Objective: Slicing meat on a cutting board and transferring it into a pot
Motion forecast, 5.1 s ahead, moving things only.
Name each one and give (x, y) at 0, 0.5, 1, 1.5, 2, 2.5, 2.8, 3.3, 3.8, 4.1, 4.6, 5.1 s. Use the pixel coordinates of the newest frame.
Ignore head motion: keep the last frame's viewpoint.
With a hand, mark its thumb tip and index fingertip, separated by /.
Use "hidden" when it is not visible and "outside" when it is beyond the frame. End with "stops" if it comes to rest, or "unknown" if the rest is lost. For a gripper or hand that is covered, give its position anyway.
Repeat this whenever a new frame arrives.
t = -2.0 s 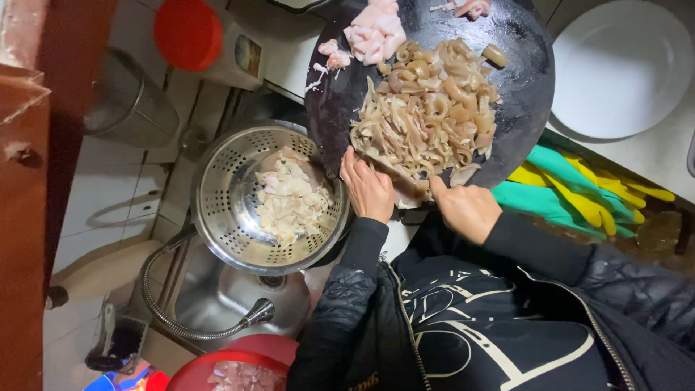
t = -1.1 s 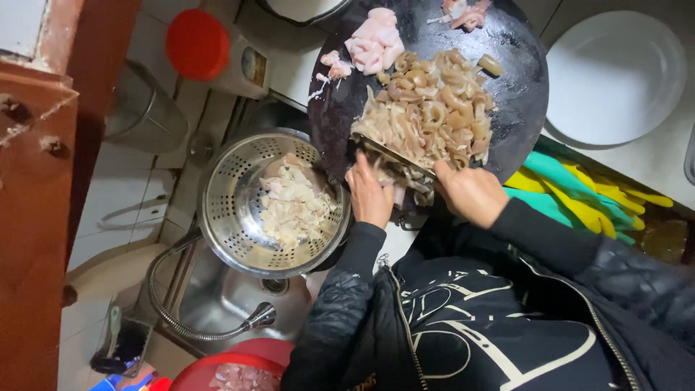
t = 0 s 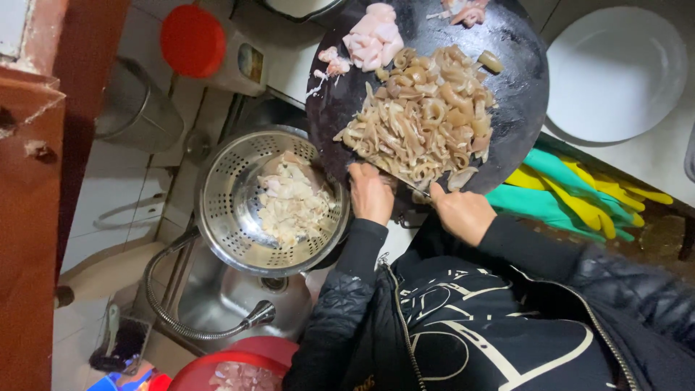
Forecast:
cleaver with wooden handle: (402, 181) (406, 184) (390, 161) (396, 184) (411, 140) (404, 182) (392, 174) (400, 185) (412, 174) (408, 172) (415, 169) (442, 129)
left hand: (384, 189)/(369, 173) (371, 180)/(369, 178) (386, 177)/(369, 164) (368, 181)/(361, 170) (355, 149)/(345, 134) (377, 181)/(356, 159) (375, 175)/(364, 163) (369, 182)/(362, 174) (385, 186)/(367, 167) (388, 183)/(365, 166) (395, 181)/(373, 157) (408, 171)/(375, 133)
right hand: (443, 203)/(440, 197) (442, 196)/(439, 189) (428, 181)/(428, 175) (431, 200)/(432, 196) (452, 175)/(455, 158) (445, 197)/(442, 183) (431, 191)/(428, 183) (439, 199)/(436, 192) (461, 191)/(453, 184) (448, 187)/(445, 183) (456, 189)/(452, 183) (470, 169)/(475, 151)

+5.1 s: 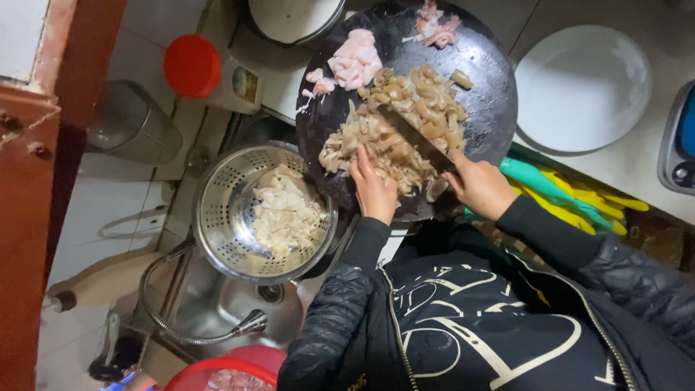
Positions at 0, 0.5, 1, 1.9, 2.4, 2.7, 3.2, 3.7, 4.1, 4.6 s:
cleaver with wooden handle: (419, 141) (423, 163) (506, 148) (646, 91) (644, 84) (618, 132) (632, 94) (482, 164) (443, 194) (446, 183)
pile of sliced brown meat: (397, 128) (400, 127) (446, 113) (585, 75) (574, 75) (595, 74) (595, 74) (395, 128) (392, 126) (398, 125)
left hand: (390, 181)/(358, 145) (392, 162)/(377, 120) (472, 130)/(466, 73) (634, 93)/(640, 76) (585, 77)/(583, 80) (545, 53)/(567, 71) (578, 105)/(563, 82) (460, 166)/(406, 139) (420, 147)/(403, 137) (409, 131)/(392, 133)
right hand: (446, 177)/(451, 161) (429, 184)/(430, 164) (504, 178)/(513, 151) (643, 135)/(642, 139) (639, 134)/(634, 141) (631, 180)/(630, 193) (643, 146)/(645, 162) (507, 197)/(506, 190) (450, 209)/(452, 198) (465, 205)/(465, 196)

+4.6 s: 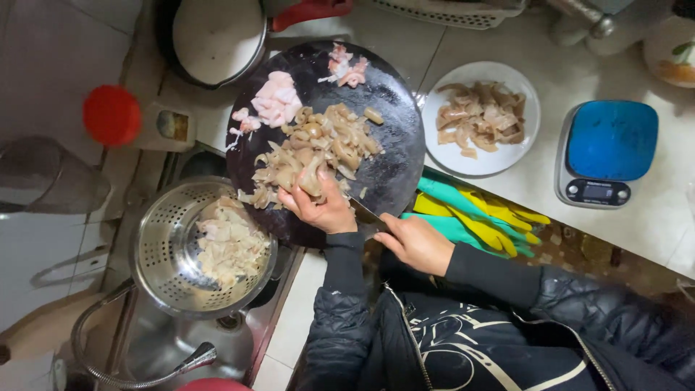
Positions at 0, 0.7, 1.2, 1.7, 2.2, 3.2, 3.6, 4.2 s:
cleaver with wooden handle: (364, 215) (513, 154) (513, 144) (502, 146) (483, 142) (501, 146) (513, 144) (482, 146)
pile of sliced brown meat: (315, 163) (483, 113) (478, 114) (481, 112) (483, 114) (477, 119) (476, 121) (481, 126)
left hand: (321, 171)/(306, 174) (489, 105)/(470, 91) (488, 110)/(461, 94) (451, 100)/(459, 103) (427, 105)/(439, 103) (455, 116)/(450, 99) (460, 117)/(456, 98) (428, 73)/(447, 77)
right hand: (379, 235)/(383, 225) (517, 184)/(529, 192) (523, 175)/(528, 188) (520, 187)/(524, 201) (503, 172)/(509, 183) (514, 180)/(521, 191) (521, 186)/(528, 202) (488, 179)/(493, 194)

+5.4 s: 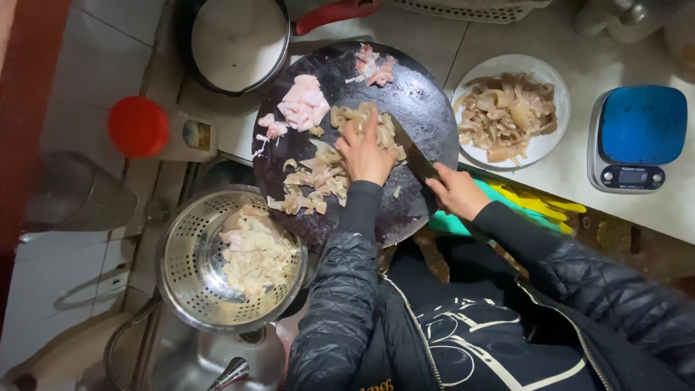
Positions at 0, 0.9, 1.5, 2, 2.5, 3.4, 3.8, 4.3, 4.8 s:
cleaver with wooden handle: (413, 155) (566, 134) (572, 127) (581, 126) (584, 125) (525, 142) (546, 124) (430, 122) (429, 158)
pile of sliced brown meat: (364, 136) (519, 97) (497, 110) (505, 108) (509, 108) stops
left hand: (395, 153)/(374, 113) (534, 114)/(548, 80) (538, 121)/(541, 64) (533, 101)/(524, 70) (521, 99)/(523, 78) (477, 57)/(501, 65) (497, 73)/(490, 72) (391, 125)/(385, 123) (321, 175)/(295, 162)
right hand: (428, 181)/(431, 171) (566, 162)/(568, 167) (584, 166)/(586, 159) (590, 167)/(585, 162) (589, 172)/(583, 175) (537, 180)/(530, 187) (554, 172)/(551, 188) (459, 153)/(456, 143) (463, 192)/(456, 183)

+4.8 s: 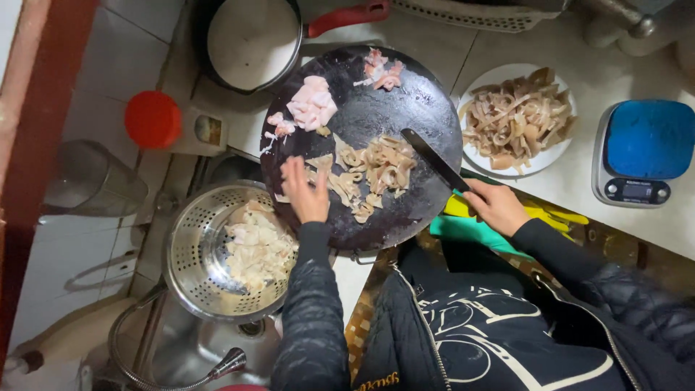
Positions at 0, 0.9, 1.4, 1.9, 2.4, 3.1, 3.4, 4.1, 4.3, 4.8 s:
cleaver with wooden handle: (432, 159) (400, 191) (550, 168) (582, 142) (554, 152) (549, 141) (545, 162) (555, 125) (572, 123) (579, 124)
pile of sliced brown meat: (517, 119) (363, 156) (509, 107) (494, 114) (498, 112) (508, 112) (515, 117) stops
left hand: (325, 170)/(300, 156) (376, 141)/(367, 133) (559, 93)/(553, 82) (550, 102)/(543, 97) (568, 89)/(531, 72) (552, 76)/(510, 67) (571, 78)/(521, 64) (468, 132)/(469, 120) (500, 122)/(501, 109) (454, 80)/(455, 75)
right hand: (464, 194)/(457, 185) (411, 216)/(409, 224) (549, 192)/(541, 202) (588, 191)/(583, 199) (563, 181)/(556, 186) (555, 175)/(550, 183) (545, 178)/(541, 188) (572, 179)/(566, 183) (583, 176)/(575, 183) (590, 177)/(582, 181)

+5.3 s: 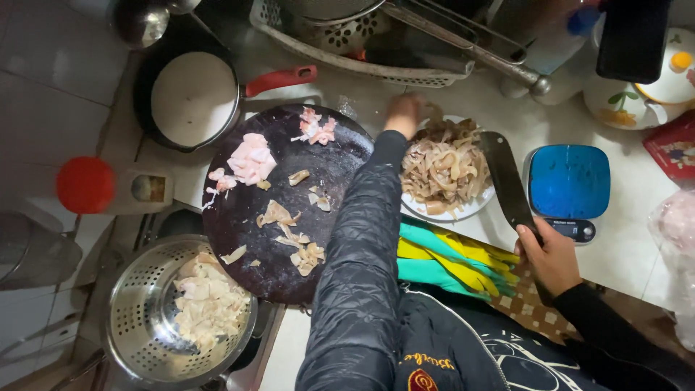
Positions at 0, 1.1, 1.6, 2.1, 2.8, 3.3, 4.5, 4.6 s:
cleaver with wooden handle: (504, 177) (501, 187) (489, 168) (363, 197) (335, 222) (337, 251) (324, 245) (323, 242)
left hand: (419, 100)/(427, 105) (425, 135)/(420, 135) (382, 163)/(380, 153) (273, 191)/(269, 191) (292, 217)/(292, 206) (321, 275)/(277, 250) (270, 225)/(258, 222) (273, 224)/(261, 221)
right hand: (521, 227)/(521, 242) (510, 237)/(503, 242) (493, 222)/(500, 236) (392, 234)/(392, 217) (372, 249)/(366, 233) (373, 270)/(363, 263) (350, 287)/(346, 285) (344, 280)/(340, 278)

